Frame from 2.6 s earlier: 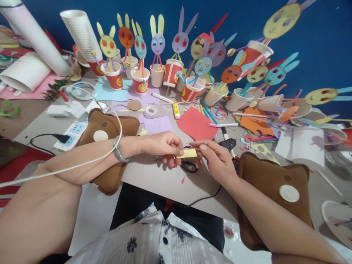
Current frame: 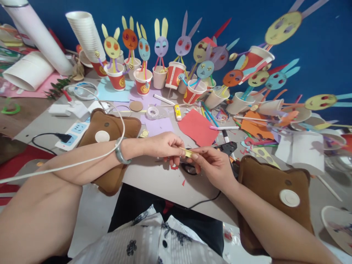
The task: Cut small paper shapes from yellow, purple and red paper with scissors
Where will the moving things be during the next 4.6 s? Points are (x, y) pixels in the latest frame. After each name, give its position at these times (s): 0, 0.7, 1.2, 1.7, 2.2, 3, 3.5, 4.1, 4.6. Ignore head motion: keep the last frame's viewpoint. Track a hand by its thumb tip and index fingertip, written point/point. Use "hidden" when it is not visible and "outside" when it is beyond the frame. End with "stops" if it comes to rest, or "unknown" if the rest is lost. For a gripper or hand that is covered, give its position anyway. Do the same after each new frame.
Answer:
small yellow paper piece: (188, 153) (191, 147) (187, 155) (186, 143) (184, 130) (170, 105) (178, 121) (181, 121) (176, 112)
black-handled scissors: (187, 167) (187, 167) (187, 167) (187, 167) (179, 160) (201, 128) (206, 129) (213, 131) (206, 149)
left hand: (190, 156)/(182, 158) (189, 153)/(183, 158) (194, 149)/(185, 155) (184, 146)/(181, 145) (182, 131)/(180, 130) (169, 109)/(166, 108) (178, 123)/(177, 121) (181, 122)/(175, 121) (177, 112)/(175, 116)
right hand: (191, 154)/(188, 153) (207, 143)/(197, 147) (191, 152)/(194, 159) (188, 160)/(191, 162) (188, 164)/(190, 166) (210, 141)/(213, 145) unknown

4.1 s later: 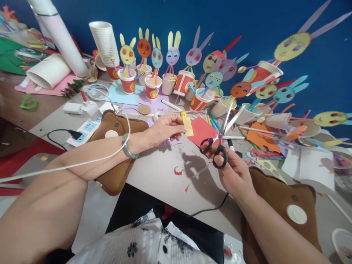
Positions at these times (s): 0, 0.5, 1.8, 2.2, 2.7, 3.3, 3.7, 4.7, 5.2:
small yellow paper piece: (188, 127) (184, 119) (188, 122) (189, 122) (189, 122) (195, 140) (195, 140) stops
black-handled scissors: (220, 139) (213, 156) (202, 163) (202, 162) (202, 161) (205, 162) (207, 162) stops
left hand: (188, 128)/(183, 127) (186, 118)/(183, 122) (190, 121)/(184, 128) (191, 122)/(184, 128) (192, 123)/(185, 129) (203, 142)/(191, 145) (203, 143)/(192, 145) (202, 146)/(193, 147) (203, 147)/(193, 147)
right hand: (214, 156)/(211, 157) (205, 167)/(212, 157) (199, 179)/(197, 166) (199, 178)/(197, 165) (200, 177)/(198, 165) (207, 177)/(199, 165) (211, 174)/(202, 168) (211, 173)/(204, 169) (210, 172)/(205, 170)

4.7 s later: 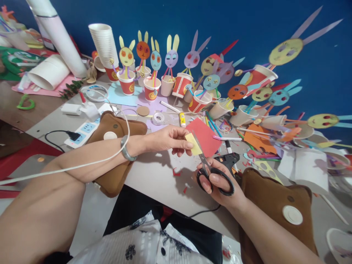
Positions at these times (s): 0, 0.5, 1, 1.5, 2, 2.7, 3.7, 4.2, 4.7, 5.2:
right hand: (209, 174)/(202, 170) (208, 174)/(203, 172) (214, 175)/(203, 170) (211, 172)/(206, 171) (212, 172)/(204, 171) (212, 171)/(205, 170) (219, 175)/(204, 170) (224, 181)/(197, 168) (224, 174)/(205, 170) (224, 172)/(206, 168)

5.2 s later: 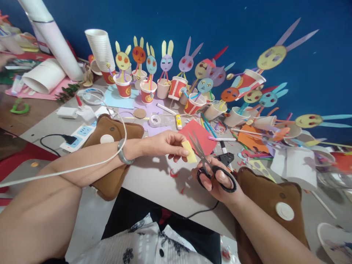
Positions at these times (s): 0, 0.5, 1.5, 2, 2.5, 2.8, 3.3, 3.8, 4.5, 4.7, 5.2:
small yellow paper piece: (189, 152) (191, 160) (189, 167) (188, 164) (188, 165) (192, 159) (196, 151) (196, 153) (201, 143) (203, 148) (204, 151)
black-handled scissors: (206, 163) (206, 161) (203, 161) (204, 158) (201, 158) (210, 148) (218, 137) (216, 141) (224, 140) (225, 142) (229, 151)
left hand: (194, 155)/(187, 156) (192, 163)/(191, 164) (190, 170)/(185, 167) (188, 169)/(180, 167) (186, 168)/(183, 168) (191, 164)/(187, 165) (198, 152)/(196, 148) (201, 157)/(195, 155) (200, 143)/(195, 145) (200, 146)/(199, 148) (198, 148)/(196, 148)
right hand: (218, 172)/(201, 168) (190, 173)/(203, 159) (187, 170)/(198, 160) (187, 168)/(199, 156) (186, 168)/(198, 157) (193, 158)/(205, 146) (200, 145)/(213, 138) (199, 151)/(212, 140) (204, 148)/(218, 140) (201, 151)/(219, 142) (199, 156)/(223, 146)

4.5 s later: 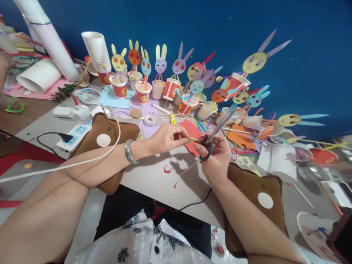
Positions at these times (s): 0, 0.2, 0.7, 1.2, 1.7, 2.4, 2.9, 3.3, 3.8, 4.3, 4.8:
small yellow paper piece: (192, 140) (194, 144) (195, 147) (193, 144) (197, 144) (194, 149) (194, 139) (196, 145) (197, 145) (197, 150) (195, 143)
black-handled scissors: (212, 136) (212, 138) (215, 146) (215, 137) (222, 143) (205, 158) (222, 142) (213, 139) (214, 140) (206, 140) (216, 140)
left hand: (191, 140)/(186, 142) (190, 142)/(190, 145) (188, 145)/(187, 144) (194, 145)/(188, 146) (185, 148)/(185, 149) (188, 149)/(187, 150) (186, 140)/(187, 142) (187, 149)/(186, 151) (188, 146)/(189, 147) (189, 146)/(192, 147) (189, 145)/(188, 142)
right hand: (194, 144)/(207, 137) (192, 147)/(208, 139) (190, 152)/(211, 142) (197, 142)/(210, 136) (201, 146)/(221, 138) (194, 155)/(203, 149) (201, 146)/(216, 140) (198, 145)/(205, 138) (199, 145)/(207, 138) (200, 143)/(199, 140) (199, 146)/(211, 140)

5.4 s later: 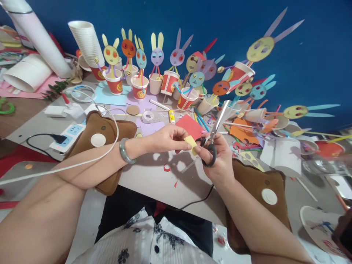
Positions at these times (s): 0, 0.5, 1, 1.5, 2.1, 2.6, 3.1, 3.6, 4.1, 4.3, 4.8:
small yellow paper piece: (191, 144) (196, 142) (196, 143) (195, 142) (194, 140) (193, 140) (192, 139) (190, 134) (183, 145) (184, 148) (184, 150)
black-handled scissors: (212, 139) (214, 139) (210, 139) (210, 138) (213, 138) (213, 139) (212, 139) (212, 138) (202, 142) (199, 143) (203, 141)
left hand: (194, 149)/(188, 147) (196, 146)/(190, 146) (198, 144)/(189, 145) (194, 142)/(188, 143) (192, 144)/(188, 142) (194, 146)/(187, 144) (196, 145)/(189, 141) (191, 135)/(185, 138) (189, 138)/(188, 137) (187, 144)/(182, 145) (183, 150)/(180, 152)
right hand: (194, 147)/(205, 137) (196, 143)/(205, 135) (196, 143)/(201, 137) (195, 143)/(201, 136) (194, 143)/(207, 136) (192, 144)/(207, 138) (191, 145)/(206, 138) (193, 143)/(205, 137) (184, 150)/(197, 139) (183, 153)/(194, 140) (185, 149)/(199, 137)

